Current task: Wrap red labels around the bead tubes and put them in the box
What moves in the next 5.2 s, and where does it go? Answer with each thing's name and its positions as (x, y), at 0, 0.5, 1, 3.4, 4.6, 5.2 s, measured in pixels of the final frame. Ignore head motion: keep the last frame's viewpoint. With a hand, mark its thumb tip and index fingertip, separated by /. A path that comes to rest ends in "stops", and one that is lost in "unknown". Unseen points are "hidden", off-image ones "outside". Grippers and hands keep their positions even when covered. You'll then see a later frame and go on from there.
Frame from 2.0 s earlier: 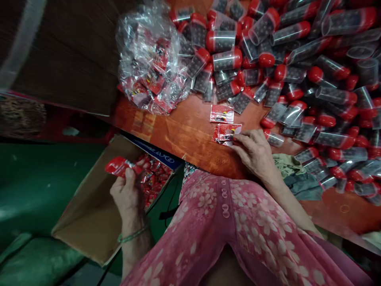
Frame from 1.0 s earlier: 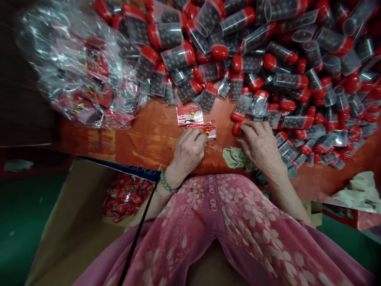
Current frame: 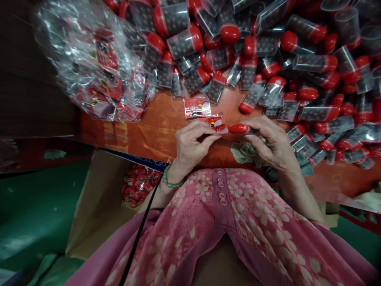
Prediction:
red-capped bead tube: (244, 130) (229, 141) (225, 143) (194, 123) hidden hidden
red label sleeve: (219, 131) (218, 142) (217, 145) (185, 121) hidden hidden
left hand: (221, 134)/(217, 136) (218, 142)/(215, 144) (221, 149)/(221, 145) (194, 123)/(203, 123) (129, 158)/(118, 145) (208, 131)/(215, 129)
right hand: (245, 138)/(236, 129) (235, 147)/(231, 141) (230, 147)/(224, 147) (208, 135)/(216, 129) (217, 134)/(210, 128) (225, 128)/(220, 120)

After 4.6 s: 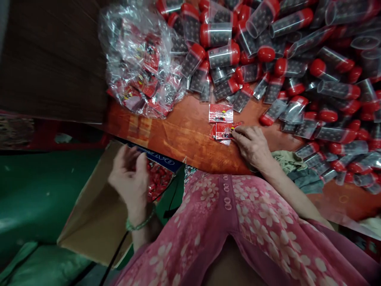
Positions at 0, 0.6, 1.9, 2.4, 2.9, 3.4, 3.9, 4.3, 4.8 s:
red-capped bead tube: (274, 112) (274, 112) (259, 136) (251, 146) (251, 145) (261, 141) (257, 144) (249, 149) (242, 153)
red label sleeve: (227, 131) (234, 129) (238, 136) (237, 143) (238, 144) (230, 142) (236, 147) (235, 149) (234, 155)
left hand: (154, 152)/(146, 138) (229, 137)/(234, 135) (239, 141)/(233, 139) (238, 148)/(232, 146) (236, 148)/(233, 147) (228, 144)/(229, 144) (236, 152)/(231, 149) (236, 153)/(234, 151) (235, 158)/(236, 158)
right hand: (236, 140)/(229, 134) (246, 136)/(241, 128) (263, 138)/(254, 132) (254, 151)/(248, 144) (256, 147)/(249, 146) (262, 145)/(256, 139) (260, 149)/(249, 142) (251, 155)/(242, 148) (244, 155)/(234, 151)

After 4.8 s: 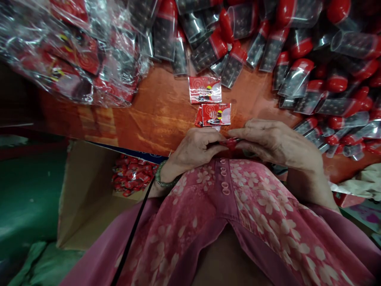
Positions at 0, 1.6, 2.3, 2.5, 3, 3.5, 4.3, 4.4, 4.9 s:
red-capped bead tube: (236, 143) (223, 102) (233, 116) (239, 125) (266, 139) (266, 149) hidden hidden hidden
red label sleeve: (226, 145) (210, 94) (209, 97) (218, 100) (254, 118) (257, 136) hidden hidden hidden
light green rag: (262, 148) (262, 148) (262, 148) (262, 148) (262, 148) (262, 148) (264, 144) (265, 141) (277, 138)
dark grey-blue rag: hidden (296, 160) (296, 160) (296, 160) (296, 160) (296, 160) (309, 162) (304, 158) (301, 160)
left hand: (227, 148)/(229, 147) (216, 109)/(218, 116) (231, 108)/(236, 105) (247, 119)/(245, 113) (284, 150)/(269, 136) (278, 147)/(270, 141) (144, 195)/(130, 175) (155, 179)/(128, 172) (271, 145)/(261, 143)
right hand: (239, 146)/(226, 140) (229, 108)/(227, 97) (236, 130)/(232, 112) (242, 137)/(237, 126) (264, 156)/(266, 140) (267, 159)/(269, 145) (272, 156)/(279, 141) (276, 153)/(275, 140) (280, 151)/(276, 147)

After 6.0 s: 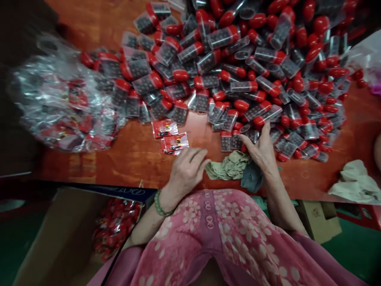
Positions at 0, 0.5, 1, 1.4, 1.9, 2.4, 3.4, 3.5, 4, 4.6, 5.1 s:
red-capped bead tube: hidden hidden (284, 155) (260, 133) (243, 126) (212, 143) (200, 152) (199, 152) (195, 147) (189, 144) (185, 144)
red label sleeve: (176, 142) (174, 138) (176, 139) (175, 139) (179, 141) (190, 153) (179, 160) (180, 160) (172, 152) (167, 136) (160, 138)
left hand: (208, 160)/(207, 153) (179, 151)/(186, 144) (175, 151)/(185, 141) (179, 148)/(186, 144) (182, 144)/(186, 146) (196, 155)/(194, 153) (195, 161)/(195, 149) (194, 160)/(195, 152) (179, 165)/(181, 133) (176, 139)/(187, 147) (171, 138)/(186, 136)
right hand: (239, 135)/(263, 114) (244, 136)/(247, 114) (284, 148)/(283, 149) (255, 129)/(255, 127) (234, 132)/(237, 124) (214, 150)/(217, 134) (202, 156)/(199, 148) (202, 156)/(201, 148) (197, 146)/(203, 143) (189, 151)/(192, 145) (182, 151)/(188, 147)

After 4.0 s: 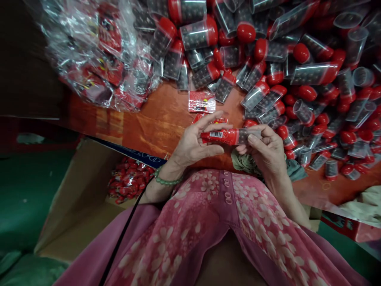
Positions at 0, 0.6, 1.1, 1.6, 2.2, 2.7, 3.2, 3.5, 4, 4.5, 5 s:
red-capped bead tube: (243, 136) (232, 129) (230, 129) (224, 126) (222, 125) hidden hidden hidden hidden hidden hidden
red-capped bead tube: (224, 87) (224, 87) (224, 87) (224, 87) (224, 87) (224, 87) (224, 87) (224, 87) (224, 87) (236, 85) (259, 117)
red label sleeve: (218, 136) (212, 114) (208, 114) (208, 108) (217, 121) hidden hidden hidden hidden hidden hidden
red label sleeve: (212, 120) (212, 120) (212, 120) (212, 120) (212, 120) (212, 120) (212, 120) (215, 120) (212, 121) (218, 123) (223, 127)
left hand: (228, 153)/(227, 114) (225, 122)/(226, 131) (224, 120)/(231, 119) (228, 118)/(236, 123) (236, 135)/(243, 136) unknown
right hand: (248, 136)/(249, 132) (230, 137)/(233, 130) (226, 136)/(228, 132) (225, 138)/(223, 131) (225, 139)/(232, 139) (212, 155)/(213, 151) (220, 135)/(214, 128) (221, 135)/(215, 136) (218, 107)/(215, 89) (234, 93)/(231, 87) (264, 126)/(263, 115)

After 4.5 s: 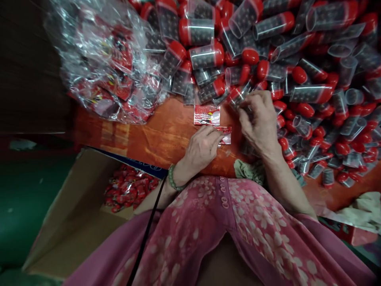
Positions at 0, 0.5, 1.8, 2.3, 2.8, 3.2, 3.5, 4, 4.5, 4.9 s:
red-capped bead tube: (241, 101) (264, 133) (238, 140) (244, 152) (249, 162) (254, 166) (250, 155) (239, 131) (265, 133) (245, 140)
red label sleeve: (223, 136) (234, 141) (254, 165) (243, 166) hidden hidden hidden (253, 154) (234, 135) (222, 138)
left hand: (223, 136)/(223, 138) (230, 145)/(225, 146) (240, 167)/(235, 166) (236, 169)/(237, 168) (241, 171)/(243, 174) (247, 173)/(249, 177) (247, 166)/(247, 170) (245, 156)/(240, 153) (230, 144)/(228, 136) (229, 145)/(227, 141)
right hand: (239, 108)/(236, 102) (269, 142)/(268, 132) (239, 148)/(235, 138) (259, 156)/(241, 129) (246, 163)/(225, 146) (260, 169)/(242, 156) (260, 153)/(239, 141) (239, 135)/(229, 121) (267, 141)/(253, 122) (247, 150)/(237, 135)

